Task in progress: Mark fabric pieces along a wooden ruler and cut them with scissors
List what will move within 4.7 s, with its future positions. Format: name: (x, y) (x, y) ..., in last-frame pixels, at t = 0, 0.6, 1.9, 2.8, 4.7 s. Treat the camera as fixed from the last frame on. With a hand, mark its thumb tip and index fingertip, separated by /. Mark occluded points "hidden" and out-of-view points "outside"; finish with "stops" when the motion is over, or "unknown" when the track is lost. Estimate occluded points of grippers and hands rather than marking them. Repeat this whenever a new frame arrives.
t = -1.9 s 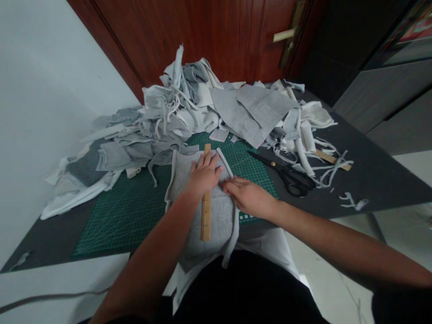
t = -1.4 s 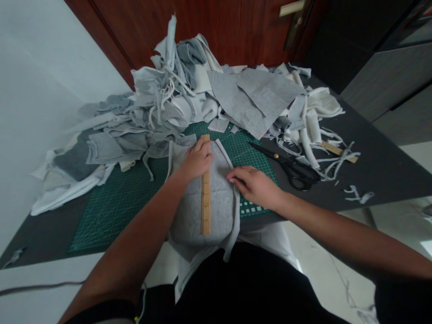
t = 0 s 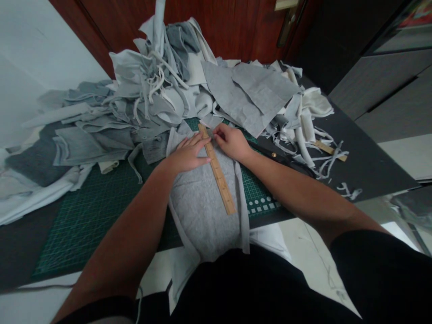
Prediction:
wooden ruler: (215, 166) (211, 164) (189, 178) (164, 180) (171, 187)
large gray fabric piece: (208, 196) (208, 196) (181, 209) outside hidden
small gray fabric piece: (82, 147) (82, 147) (82, 147) (82, 147) (41, 111)
left hand: (208, 158)/(209, 139) (206, 150)/(206, 131) (190, 149)/(195, 151) (176, 148)/(180, 141) (180, 144)/(182, 140)
right hand: (215, 136)/(212, 135) (213, 131)/(210, 132) (200, 158)/(217, 162) outside outside

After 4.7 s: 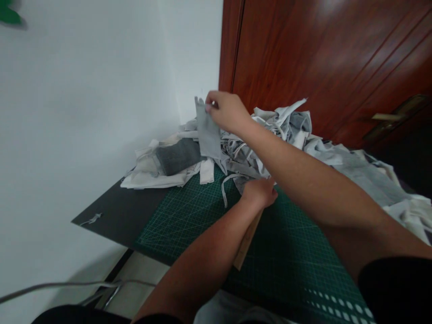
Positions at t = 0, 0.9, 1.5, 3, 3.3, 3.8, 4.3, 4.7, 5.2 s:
wooden ruler: (256, 221) (258, 215) (258, 215) (258, 215) (262, 202) (258, 216) (255, 219) (253, 221) (249, 223)
small gray fabric piece: (209, 133) (342, 206) (379, 224) (318, 235) (303, 234) (298, 231) (290, 233) (287, 232) (289, 239)
left hand: (277, 188)/(275, 184) (332, 179)/(337, 171) (356, 200)/(343, 208) (289, 211)/(284, 220) (274, 210)/(263, 198) (274, 214)/(272, 212) unknown
right hand: (206, 109)/(205, 110) (376, 180)/(350, 183) (416, 197)/(421, 207) (376, 233)/(383, 238) (325, 233)/(319, 219) (291, 244)/(278, 222) (313, 248)/(303, 234) (320, 253)/(329, 257) (328, 253)/(338, 265)

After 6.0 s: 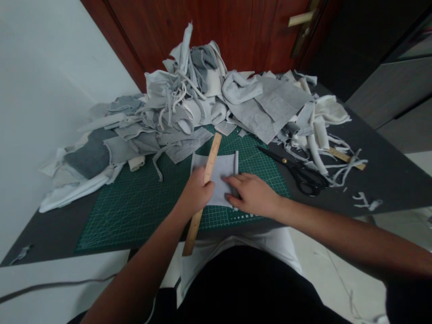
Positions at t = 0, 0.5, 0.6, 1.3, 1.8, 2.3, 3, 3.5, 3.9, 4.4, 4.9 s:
wooden ruler: (203, 190) (224, 187) (225, 188) (225, 191) stops
left hand: (209, 183)/(213, 174) (227, 175)/(224, 163) (229, 175)/(225, 171) (212, 178)/(206, 164) (179, 183)/(178, 168) (192, 180)/(195, 171) (235, 161)/(236, 154) (228, 156)/(235, 146) (229, 161)/(235, 154) (234, 175)/(227, 155) (235, 169)/(235, 157)
right hand: (227, 197)/(223, 180) (234, 183)/(231, 167) (236, 184)/(232, 168) (242, 177)/(241, 175) (249, 176)/(247, 178) (249, 176)/(246, 179) (252, 173)/(248, 170) stops

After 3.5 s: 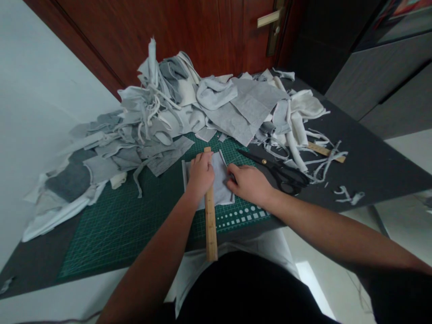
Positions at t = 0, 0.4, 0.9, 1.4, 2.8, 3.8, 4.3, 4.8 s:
wooden ruler: (209, 201) (211, 201) (212, 201) (211, 201) (213, 203) (219, 206) stops
left hand: (208, 164)/(215, 153) (209, 169)/(216, 162) (216, 184)/(208, 164) (216, 177)/(216, 164) (206, 176)/(214, 165) (206, 182)/(212, 167) (213, 181)/(208, 162) (213, 181)/(207, 162)
right hand: (230, 179)/(230, 175) (231, 178)/(230, 175) (230, 178)/(230, 175) (230, 179)/(230, 176) (207, 161)/(207, 151) (213, 163)/(212, 162) (213, 157)/(211, 158) (213, 158)/(210, 160)

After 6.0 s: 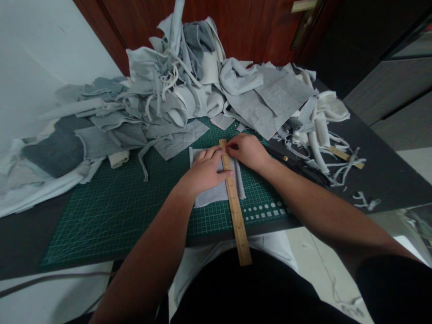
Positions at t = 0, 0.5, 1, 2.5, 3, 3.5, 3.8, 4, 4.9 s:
left hand: (230, 172)/(225, 152) (231, 176)/(225, 151) (231, 177)/(226, 152) (232, 177)/(226, 151) (231, 178)/(224, 149) (233, 182)/(224, 149) stops
right hand: (230, 148)/(226, 148) (229, 150)/(227, 150) (230, 147)/(230, 146) (229, 147)/(227, 147) (228, 148)/(227, 148) (228, 149)/(228, 150) (230, 152)/(228, 152) (230, 152)/(228, 152) (231, 160)/(231, 160)

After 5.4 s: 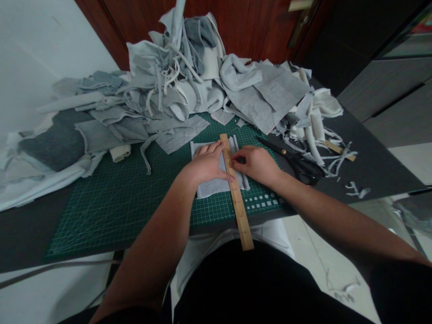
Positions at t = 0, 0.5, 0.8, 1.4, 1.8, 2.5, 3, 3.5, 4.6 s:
right hand: (234, 162)/(233, 162) (237, 173)/(236, 174) (238, 179)/(237, 181) (243, 191)/(241, 192) (244, 193)/(242, 195) (243, 189)/(240, 189) (241, 184)/(240, 185) stops

